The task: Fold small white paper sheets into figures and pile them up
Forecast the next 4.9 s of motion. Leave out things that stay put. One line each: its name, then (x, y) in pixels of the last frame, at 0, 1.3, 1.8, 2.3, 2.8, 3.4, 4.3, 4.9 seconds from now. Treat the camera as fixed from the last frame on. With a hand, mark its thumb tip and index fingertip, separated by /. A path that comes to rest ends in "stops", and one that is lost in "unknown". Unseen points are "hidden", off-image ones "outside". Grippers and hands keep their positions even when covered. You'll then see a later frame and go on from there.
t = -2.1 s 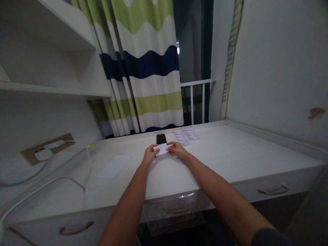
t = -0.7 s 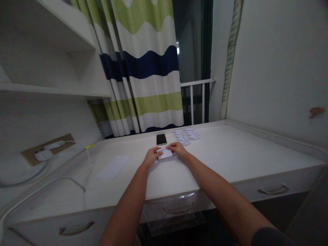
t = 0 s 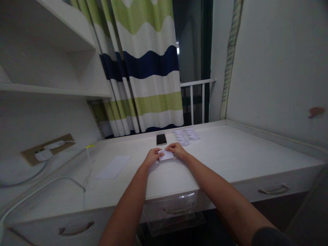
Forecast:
small folded white paper: (166, 155) (165, 153) (165, 153) (164, 152) (161, 149) (162, 151) stops
left hand: (165, 154)/(164, 153) (165, 153)/(163, 152) (163, 149)/(162, 152) (160, 147)/(160, 152) (156, 147)/(157, 146) (165, 152)/(161, 149) (162, 153)/(162, 150) (161, 149)/(160, 149)

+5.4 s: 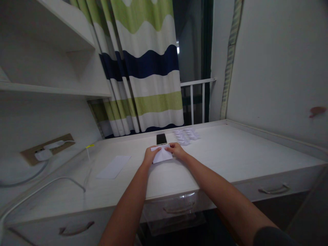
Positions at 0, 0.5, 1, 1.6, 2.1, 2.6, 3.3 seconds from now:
right hand: (165, 149)/(166, 151) (165, 150)/(165, 151) (164, 148)/(160, 146) (164, 153)/(158, 149) (162, 151)/(159, 146) (164, 149)/(164, 146) (163, 149)/(164, 146)

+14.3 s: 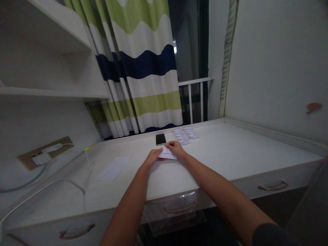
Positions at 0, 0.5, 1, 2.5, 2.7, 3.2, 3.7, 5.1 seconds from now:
small folded white paper: (167, 153) (167, 152) (167, 152) (161, 149) (161, 149) (161, 149) (162, 149) (164, 148)
left hand: (164, 148)/(165, 153) (164, 148)/(165, 152) (163, 147)/(164, 152) (159, 148)/(159, 147) (159, 148)/(159, 146) (160, 148)/(160, 147) (161, 147)/(162, 147) (162, 147)/(163, 146)

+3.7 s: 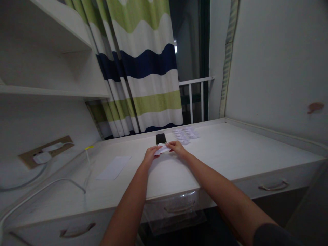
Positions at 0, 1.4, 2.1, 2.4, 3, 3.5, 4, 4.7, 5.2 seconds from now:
left hand: (161, 147)/(162, 147) (162, 147)/(163, 145) (163, 148)/(162, 142) (164, 150)/(164, 144) (164, 150)/(162, 144) (163, 149)/(163, 147) (161, 147)/(160, 145) (158, 146)/(157, 142) (157, 147)/(159, 147)
right hand: (165, 145)/(165, 148) (166, 145)/(166, 143) (165, 149)/(165, 145) (165, 151)/(165, 149) (165, 150)/(164, 149) (165, 149)/(165, 148) (167, 146)/(166, 145) (169, 145)/(167, 141) (168, 146)/(166, 145)

